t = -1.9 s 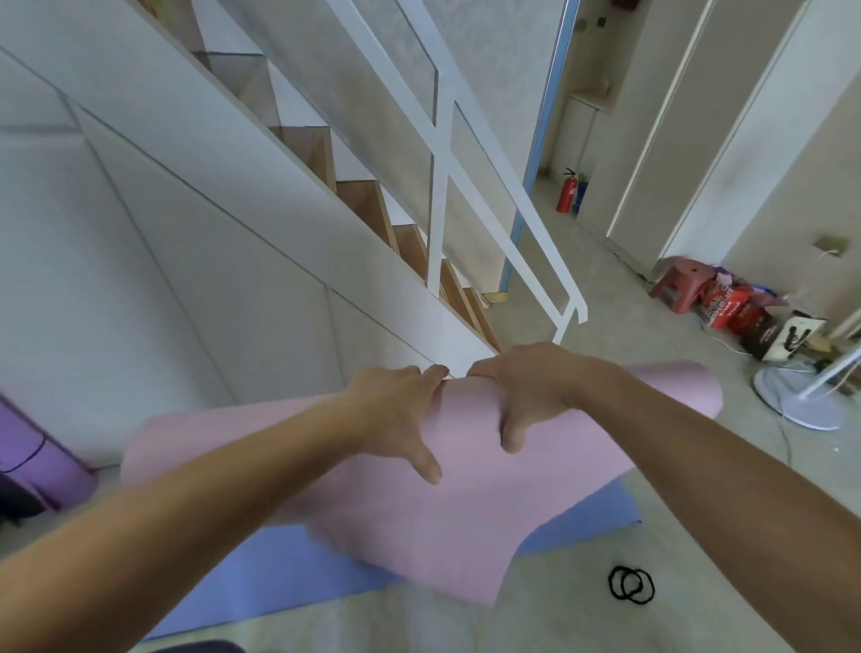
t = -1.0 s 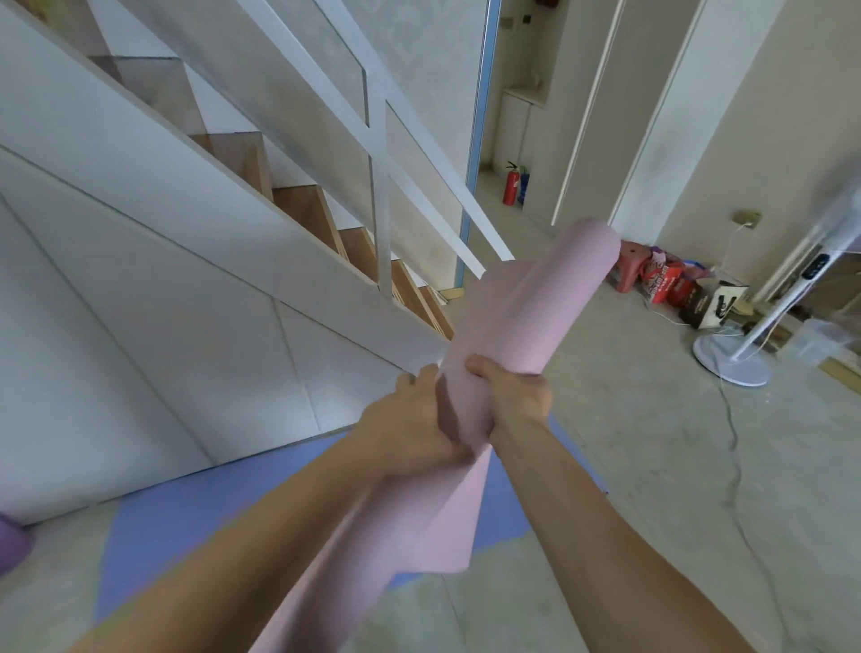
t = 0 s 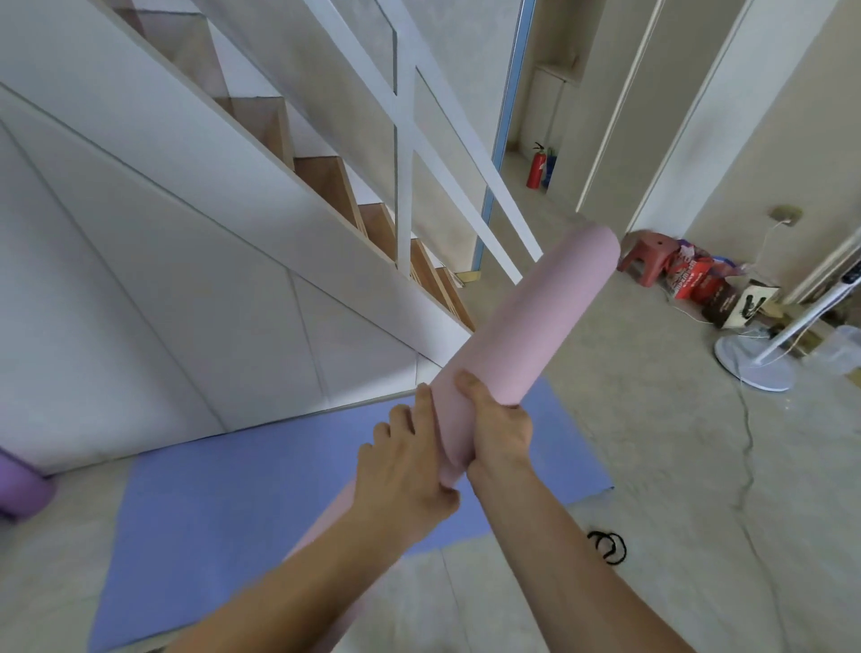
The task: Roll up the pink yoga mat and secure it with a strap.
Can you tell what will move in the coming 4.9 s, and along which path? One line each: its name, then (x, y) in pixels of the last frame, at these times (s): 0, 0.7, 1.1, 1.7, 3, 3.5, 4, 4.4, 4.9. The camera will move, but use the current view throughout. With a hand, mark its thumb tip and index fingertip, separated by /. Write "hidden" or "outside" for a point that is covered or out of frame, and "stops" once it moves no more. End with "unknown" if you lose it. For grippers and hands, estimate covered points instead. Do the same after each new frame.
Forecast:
pink yoga mat: (457, 415) (470, 396) (473, 406) (437, 417) (430, 443) (426, 426) (430, 424) (441, 444) (467, 360)
left hand: (454, 491)/(426, 386) (466, 460)/(441, 358) (466, 457)/(476, 388) (426, 420)/(431, 351) (416, 445)/(415, 395) (404, 433)/(407, 364) (398, 440)/(442, 323) (389, 461)/(421, 372) (478, 400)/(448, 336)
right hand: (458, 374)/(476, 391) (482, 338)/(504, 358) (529, 338)/(504, 350) (504, 433)/(481, 318) (490, 455)/(445, 350) (481, 458)/(445, 346) (471, 428)/(465, 353) (475, 453)/(463, 385) (495, 332)/(511, 355)

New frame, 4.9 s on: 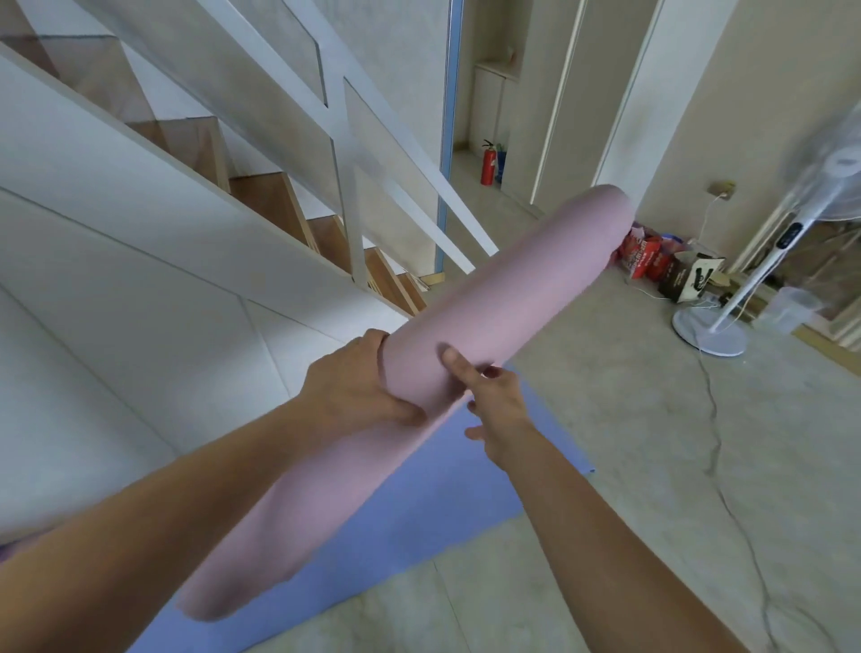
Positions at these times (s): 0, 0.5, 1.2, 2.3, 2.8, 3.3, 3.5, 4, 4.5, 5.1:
pink yoga mat: (417, 377) (453, 400) (477, 383) (470, 399) (499, 450) (507, 389) (534, 409) (591, 489) (584, 502) (590, 493)
left hand: (430, 417)/(396, 354) (463, 434)/(431, 347) (476, 466)/(456, 370) (486, 365)/(440, 348) (452, 343)/(454, 379) (457, 381)/(469, 387) (491, 409)/(508, 413) unknown
right hand: (439, 346)/(463, 364) (475, 361)/(481, 372) (496, 372)/(512, 353) (517, 333)/(481, 336) (514, 376)/(512, 339) (525, 445)/(517, 402) (544, 477)/(560, 433) (628, 498)/(613, 506) (628, 468)/(593, 488) (621, 477)/(609, 490)

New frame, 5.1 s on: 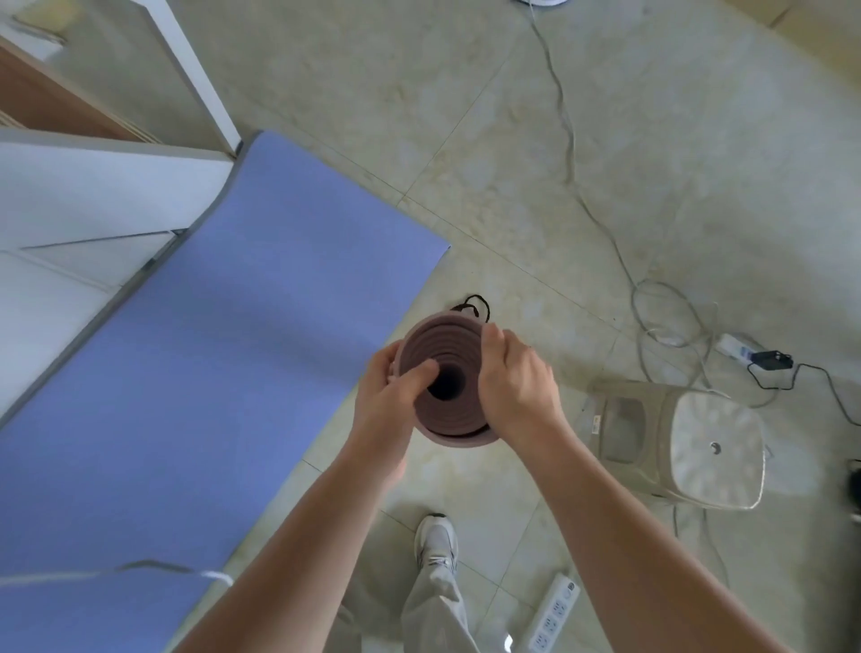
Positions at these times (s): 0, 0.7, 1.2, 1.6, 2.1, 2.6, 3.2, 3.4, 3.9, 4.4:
pink yoga mat: (451, 381) (455, 376) (460, 370) (453, 371) (499, 363) (363, 369) (355, 334) (354, 335) (342, 327) (228, 294)
black elastic strap: (472, 307) (472, 307) (472, 307) (472, 307) (472, 307) (472, 307) (472, 307) (461, 327) (435, 310) (199, 249)
left hand: (443, 361)/(426, 346) (432, 336)/(456, 347) (425, 353)/(427, 388) (406, 343)/(408, 379) (494, 398)/(497, 317) (443, 404)/(445, 309) (412, 346)/(424, 304) (411, 348)/(424, 307) (411, 331)/(418, 290) (276, 285)/(203, 237)
right hand: (497, 324)/(481, 349) (459, 347)/(467, 308) (469, 348)/(489, 303) (483, 363)/(468, 310) (492, 341)/(540, 274) (465, 356)/(488, 292) (474, 354)/(474, 347) (454, 341)/(457, 335) (444, 308)/(444, 307) (229, 271)/(209, 256)

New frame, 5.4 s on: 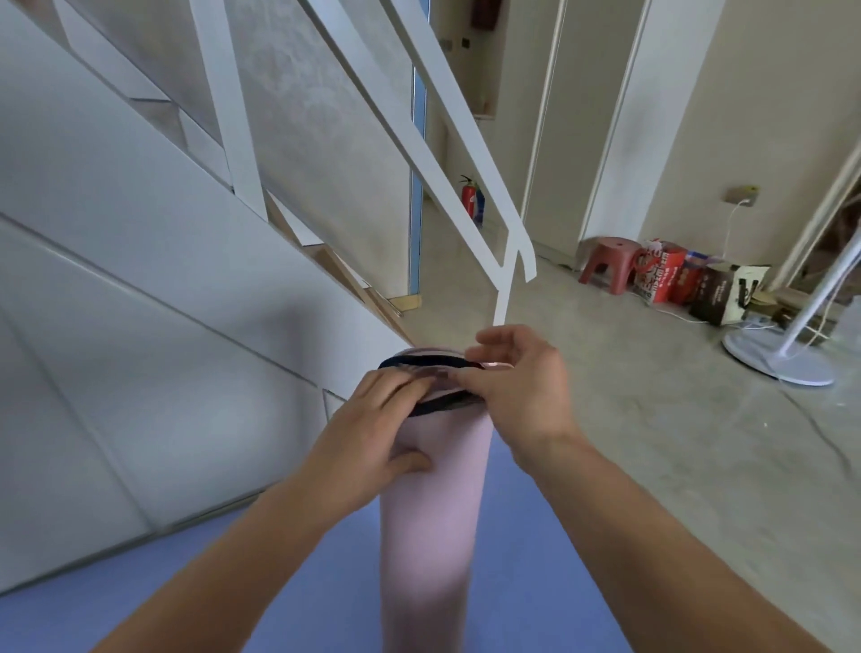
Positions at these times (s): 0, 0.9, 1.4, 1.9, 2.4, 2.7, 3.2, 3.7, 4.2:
pink yoga mat: (433, 498) (446, 536) (428, 522) (427, 522) (421, 528) (392, 528) (364, 520) (339, 548) (302, 551)
black elastic strap: (433, 384) (438, 520) (450, 438) (411, 520) (413, 534) (379, 532) (357, 522) (330, 568) (307, 604)
left hand: (432, 463)/(433, 376) (431, 543)/(427, 474) (454, 420)/(402, 403) (456, 382)/(410, 394) (394, 415)/(418, 410) (435, 362)/(406, 344) (390, 388)/(385, 349) (314, 412)/(362, 371) (308, 418)/(321, 373)
right hand: (458, 372)/(477, 341) (451, 447)/(460, 447) (437, 427)/(438, 451) (453, 546)/(457, 553) (468, 457)/(459, 469) (430, 477)/(431, 486) (410, 481)/(420, 482) (386, 500)/(384, 520) (354, 591)/(365, 601)

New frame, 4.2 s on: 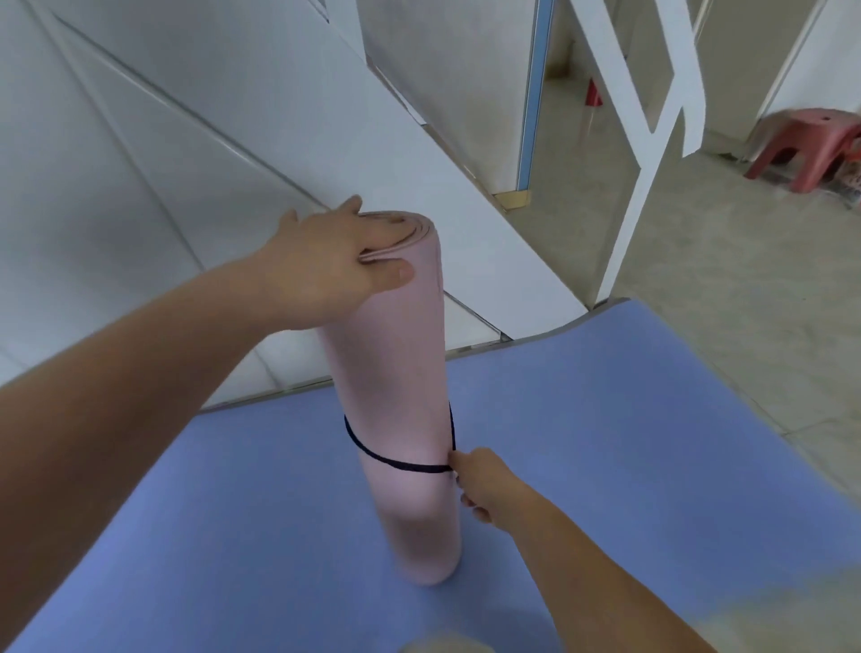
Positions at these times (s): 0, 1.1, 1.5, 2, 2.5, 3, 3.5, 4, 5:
pink yoga mat: (401, 411) (287, 434) (297, 427) (296, 436) (277, 452) (313, 422) (60, 269) hidden hidden
black elastic strap: (404, 464) (310, 496) (310, 496) (310, 496) (333, 505) (346, 482) (192, 427) hidden hidden
left hand: (409, 266)/(425, 225) (282, 219)/(285, 283) (288, 219)/(306, 240) (333, 255)/(308, 239) (287, 289)/(297, 256) (347, 286)/(319, 233) outside unknown
right hand: (449, 464)/(460, 474) (348, 411)/(370, 393) (353, 348)/(364, 378) (337, 384)/(351, 401) (381, 460)/(396, 462) (404, 413)/(402, 429) (271, 377)/(245, 388) unknown

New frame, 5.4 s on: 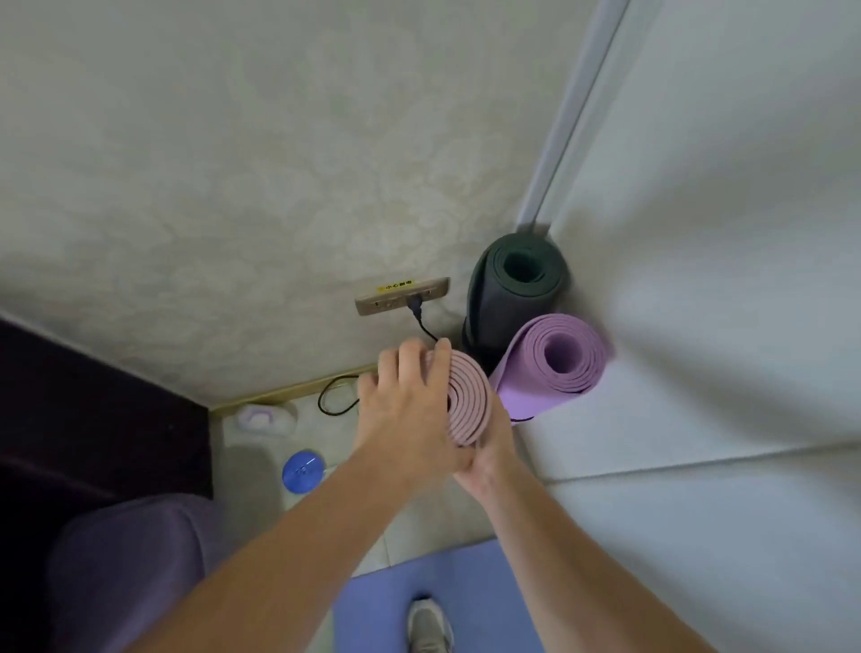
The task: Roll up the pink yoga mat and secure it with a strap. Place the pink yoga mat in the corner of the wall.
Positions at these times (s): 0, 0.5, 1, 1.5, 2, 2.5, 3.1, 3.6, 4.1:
pink yoga mat: (461, 401) (449, 346) (430, 331) (429, 338) (429, 329) (428, 325) (432, 321) (429, 327) (426, 330)
black elastic strap: hidden (433, 392) (430, 377) (417, 386) (424, 371) (424, 369) (426, 368) (422, 372) (421, 373)
left hand: (473, 449)/(441, 337) (454, 323)/(438, 289) (417, 293)/(408, 291) (411, 329)/(390, 320) (417, 310)/(406, 305) (408, 304)/(397, 300) (422, 294)/(404, 300) (414, 303)/(402, 308) (393, 290)/(362, 301)
right hand: (476, 383)/(436, 382) (477, 333)/(460, 340) (462, 308)/(448, 314) (459, 327)/(437, 332) (466, 305)/(445, 316) (459, 309)/(443, 309) (466, 304)/(448, 307) (471, 299)/(448, 317) (485, 307)/(471, 328)

